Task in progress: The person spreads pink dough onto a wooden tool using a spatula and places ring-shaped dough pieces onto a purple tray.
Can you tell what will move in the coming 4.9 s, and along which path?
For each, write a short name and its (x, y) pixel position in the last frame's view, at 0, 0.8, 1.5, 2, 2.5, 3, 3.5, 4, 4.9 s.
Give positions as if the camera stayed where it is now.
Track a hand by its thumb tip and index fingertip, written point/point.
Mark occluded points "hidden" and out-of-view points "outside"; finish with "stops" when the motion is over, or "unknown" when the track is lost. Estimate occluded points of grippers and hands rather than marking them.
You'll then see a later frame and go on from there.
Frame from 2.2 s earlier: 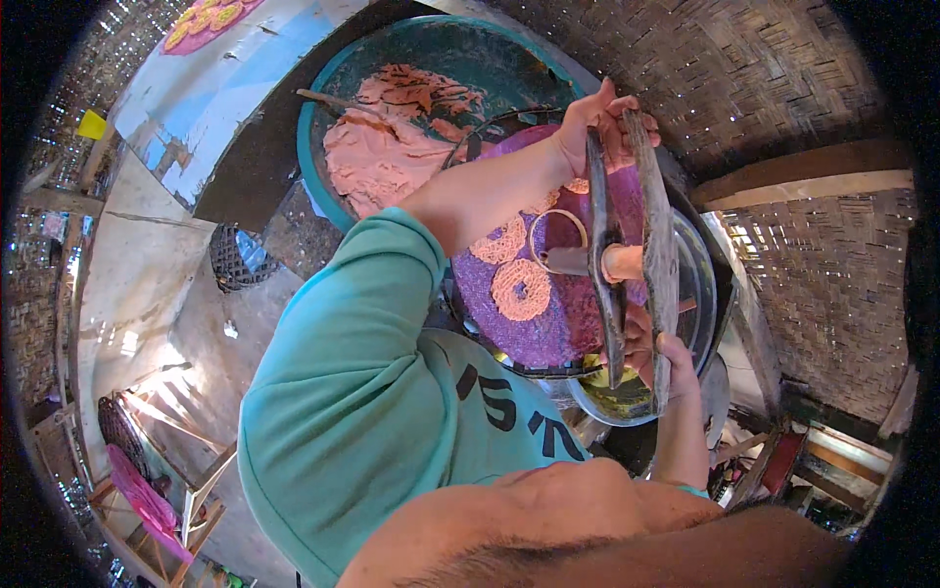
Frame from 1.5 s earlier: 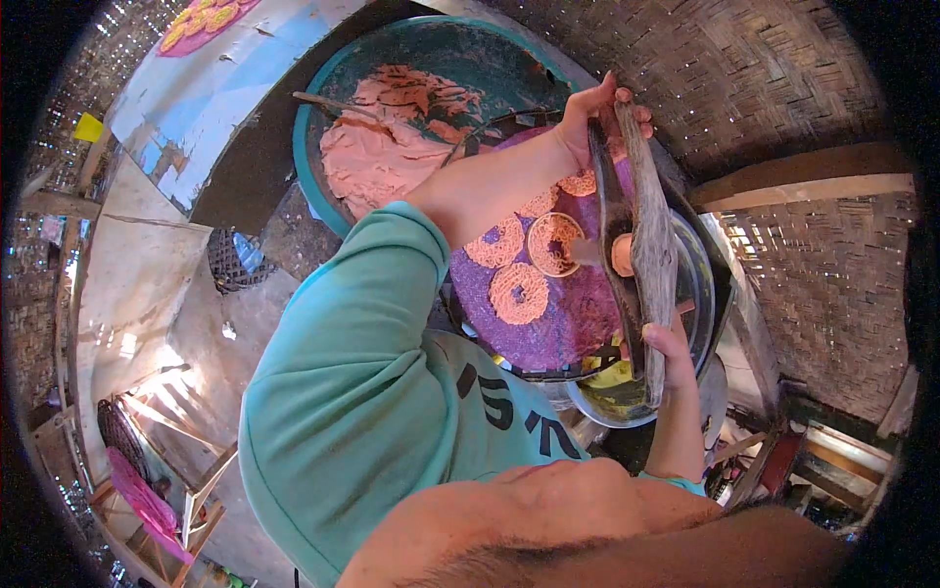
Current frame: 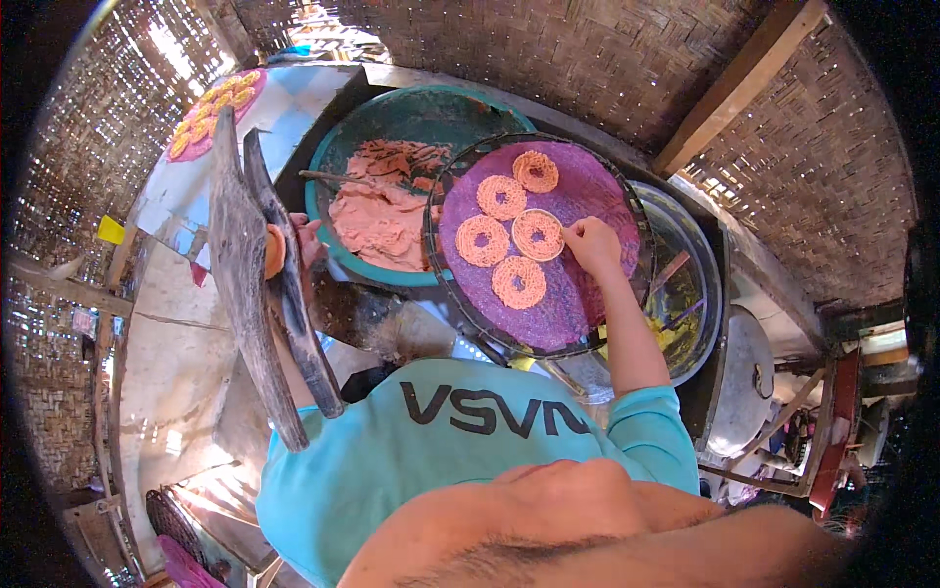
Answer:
dark wooden press handle with metal barrel: (289, 262) (268, 263) (277, 267) (290, 270) (365, 295) (521, 251) (552, 264) (518, 251) (502, 238)
grey wooden press handle with plunger: (239, 257) (216, 256) (220, 252) (236, 257) (322, 241) (572, 245) (593, 243) (547, 228) (528, 221)
thin ring mold: (538, 235) (570, 283) (506, 271) stops
left hand: (316, 224)/(303, 200) (295, 241)/(283, 221) (304, 247)/(290, 217) (307, 248)/(299, 218) (340, 219)/(338, 199) (478, 154)/(518, 130) (467, 92)/(522, 105) (424, 93)/(473, 102) (399, 86)/(470, 79)
right hand: (564, 232)/(572, 238) (600, 283)/(606, 287) (602, 317)/(613, 321) (537, 371)/(553, 363) (464, 327)/(475, 299) (605, 306)/(549, 317) (632, 282)/(594, 310) (593, 268)/(577, 298) (570, 277)/(573, 290)

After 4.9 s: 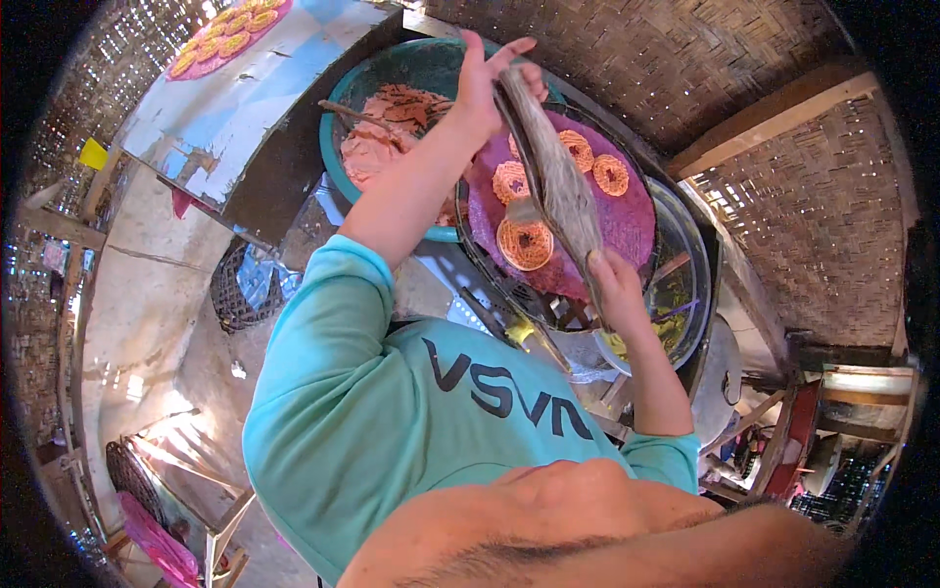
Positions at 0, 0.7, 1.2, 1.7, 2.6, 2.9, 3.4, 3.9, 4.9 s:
dark wooden press handle with metal barrel: (535, 206) (409, 254) (338, 199) (342, 192) (576, 202) (576, 257) (452, 176) (157, 97) (175, 76)
grey wooden press handle with plunger: (564, 194) (364, 175) (294, 179) (298, 170) (632, 200) (644, 314) (597, 301) (270, 27) (248, 58)
thin ring mold: (524, 240) (519, 240) (519, 239) (570, 243) hidden hidden (576, 238) stops
left hand: (460, 31)/(532, 44) (373, 156)/(390, 137) (327, 160)/(342, 142) (339, 161)/(352, 146) (555, 228)/(551, 208) (530, 257)/(538, 241) (381, 188)/(387, 154) (167, 68)/(198, 18) (177, 71)/(202, 48)
right hand: (593, 257)/(588, 270) (553, 240)/(558, 244) (551, 238)/(557, 242) (598, 253)/(600, 257) (600, 200)/(649, 150) (587, 307)/(609, 280) (666, 272)/(757, 203) (370, 38)/(407, 14) (452, 163)/(468, 153)

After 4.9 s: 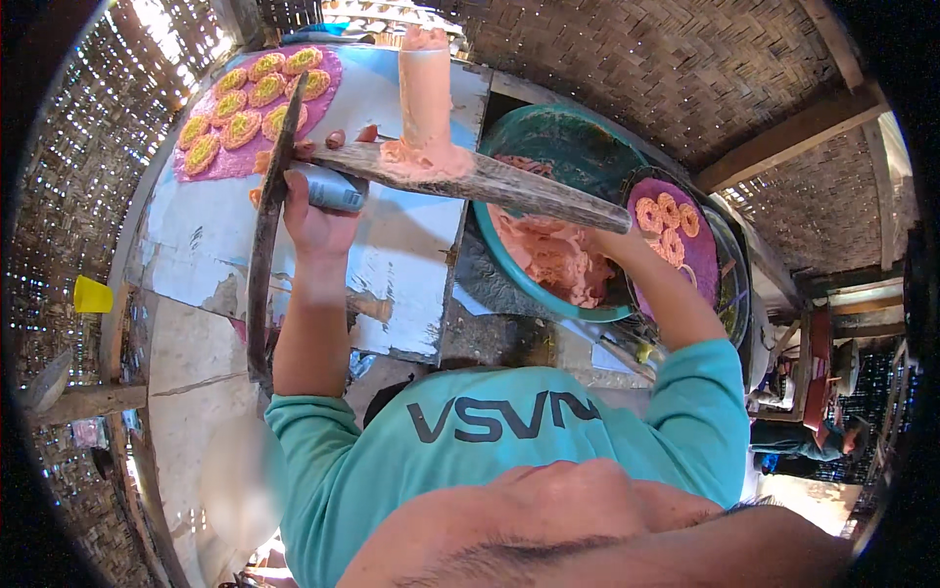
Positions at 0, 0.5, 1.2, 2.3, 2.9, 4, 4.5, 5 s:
dark wooden press handle with metal barrel: (276, 191) (271, 186) (254, 199) (598, 307) (605, 262) (561, 245) (597, 252) (573, 243)
grey wooden press handle with plunger: (429, 168) (417, 175) (394, 203) (599, 270) (577, 277) (532, 278) (562, 293) (546, 281)
wooden spatula: hidden hidden (597, 253) (766, 283) (727, 272) (726, 284) (738, 275) (724, 282)
left hand: (281, 183)/(312, 141) (277, 180)/(305, 142) (280, 196)/(288, 154) (621, 311)/(625, 264) (613, 265)/(602, 226) (566, 240)/(547, 210) (599, 252)/(581, 218) (582, 245)/(564, 214)
right hand: (580, 238)/(587, 224) (548, 240)/(548, 219) (606, 264)/(607, 263) (760, 307)/(766, 283) (708, 298)/(712, 292) (717, 307)/(724, 295) (736, 289)/(744, 277) (699, 306)/(705, 303)

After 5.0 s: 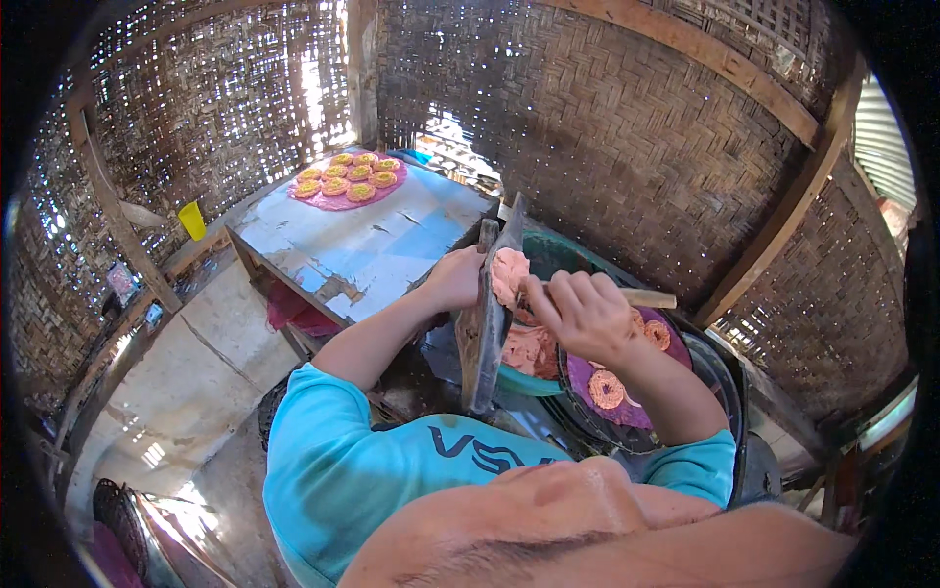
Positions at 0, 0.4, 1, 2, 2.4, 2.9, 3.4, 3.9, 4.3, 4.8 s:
dark wooden press handle with metal barrel: (496, 291) (500, 270) (512, 277) (474, 259) (443, 254) (373, 237) (484, 304) (507, 333) (510, 346) (546, 345)
grey wooden press handle with plunger: (472, 316) (483, 308) (500, 314) (489, 330) (466, 318) (456, 299) (601, 306) (550, 318) (554, 331) (606, 381)
wooden spatula: (595, 295) (591, 243) (572, 267) (533, 313) (537, 304) hidden hidden hidden (477, 296) (477, 296)
left hand: (500, 290)/(494, 271) (498, 265)/(502, 249) (505, 265)/(507, 245) (469, 252)/(479, 250) (457, 241)/(464, 228) (383, 252)/(395, 234) (498, 330)/(516, 299) (513, 371)/(532, 327) (520, 376)/(539, 335) (541, 258)/(608, 245)
right hand: (554, 299)/(549, 286) (610, 267)/(607, 255) (582, 294)/(590, 275) (556, 324)/(556, 309) (553, 314)/(552, 301) (544, 306)/(469, 314) (594, 338)/(608, 277) (527, 400)/(557, 327) (513, 398)/(564, 335) (594, 453)/(549, 409)

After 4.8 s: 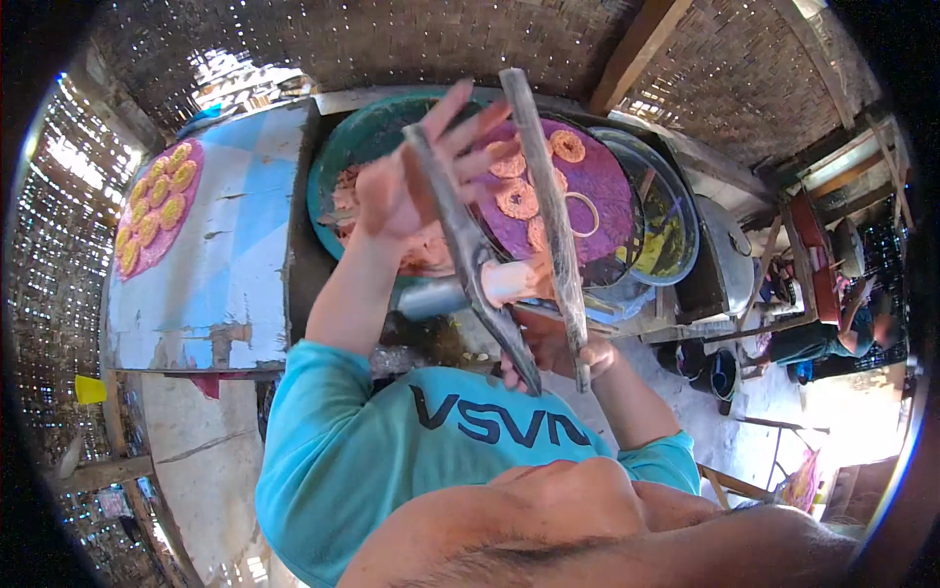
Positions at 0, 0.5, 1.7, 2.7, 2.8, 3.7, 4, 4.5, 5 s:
dark wooden press handle with metal barrel: (473, 272) (662, 266) (589, 198) (587, 184) (591, 162) (437, 266) (436, 264) (450, 255) (452, 242)
grey wooden press handle with plunger: (558, 257) (720, 238) (614, 172) (612, 168) (618, 149) (393, 276) (389, 272) (406, 261) (411, 253)
thin ring mold: (579, 215) (579, 215) (579, 215) (579, 215) (579, 215) (579, 215) (579, 215) (573, 218) (591, 180)
left hand: (406, 188)/(485, 96) (679, 152)/(698, 93) (489, 85)/(526, 86) (494, 65)/(542, 66) (548, 95)/(559, 79) (432, 256)/(382, 225) (430, 260)/(382, 228) (436, 253)/(390, 221) (439, 249)/(397, 219)
right hand: (592, 357)/(509, 313) (729, 305)/(655, 286) (659, 218)/(625, 221) (641, 230)/(618, 193) (644, 220)/(620, 184) (570, 263)/(564, 215) (598, 208)/(599, 197) (584, 210)/(591, 211) (603, 182)/(608, 183)

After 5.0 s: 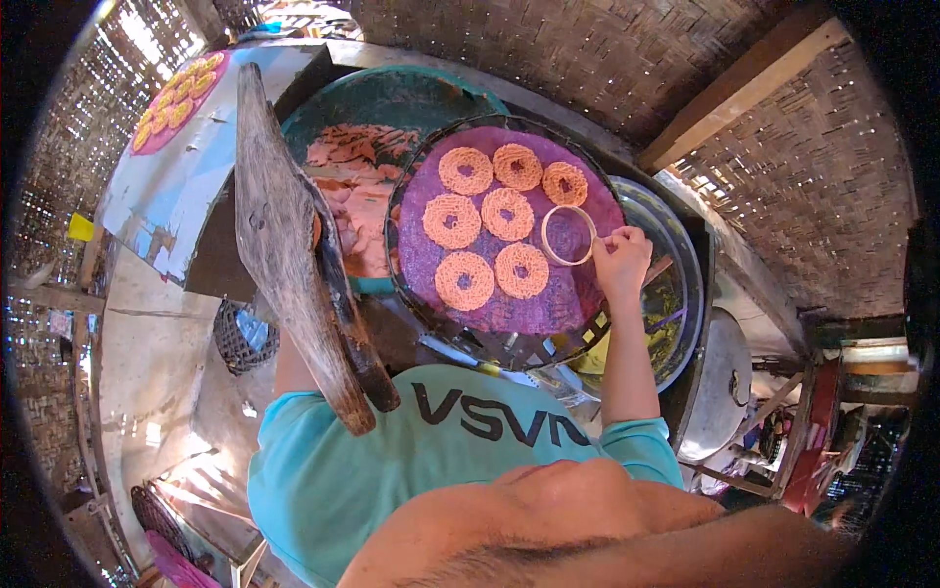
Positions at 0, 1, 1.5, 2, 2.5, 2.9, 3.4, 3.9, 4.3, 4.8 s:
dark wooden press handle with metal barrel: (331, 243) (307, 248) (320, 265) (362, 252) (539, 269) (574, 265) (539, 243) (565, 271) (532, 247) hidden
grey wooden press handle with plunger: (279, 238) (254, 239) (259, 248) (392, 239) (588, 254) (610, 249) (570, 231) (584, 253) (553, 229) (541, 181)
thin ring mold: (568, 235) (526, 271) stops
round woven tray with purple liner: (505, 235) (514, 238) (506, 253) (503, 260) (488, 258) stops
left hand: (303, 245)/(288, 199) (319, 236)/(307, 190) (321, 242)/(309, 194) (399, 246)/(382, 197) (469, 62)/(567, 83) (492, 96)/(561, 102) (462, 82)/(515, 90) (481, 113)/(525, 134) (449, 84)/(506, 101) (534, 207)/(539, 169)
right hand: (595, 244)/(602, 248) (578, 362)/(588, 347) (496, 389)/(512, 382) (480, 344)/(450, 323) (627, 294)/(574, 310) (647, 279)/(612, 308) (611, 263)/(594, 304) (625, 290)/(618, 327) (593, 278)/(584, 303) (590, 247)/(564, 255)

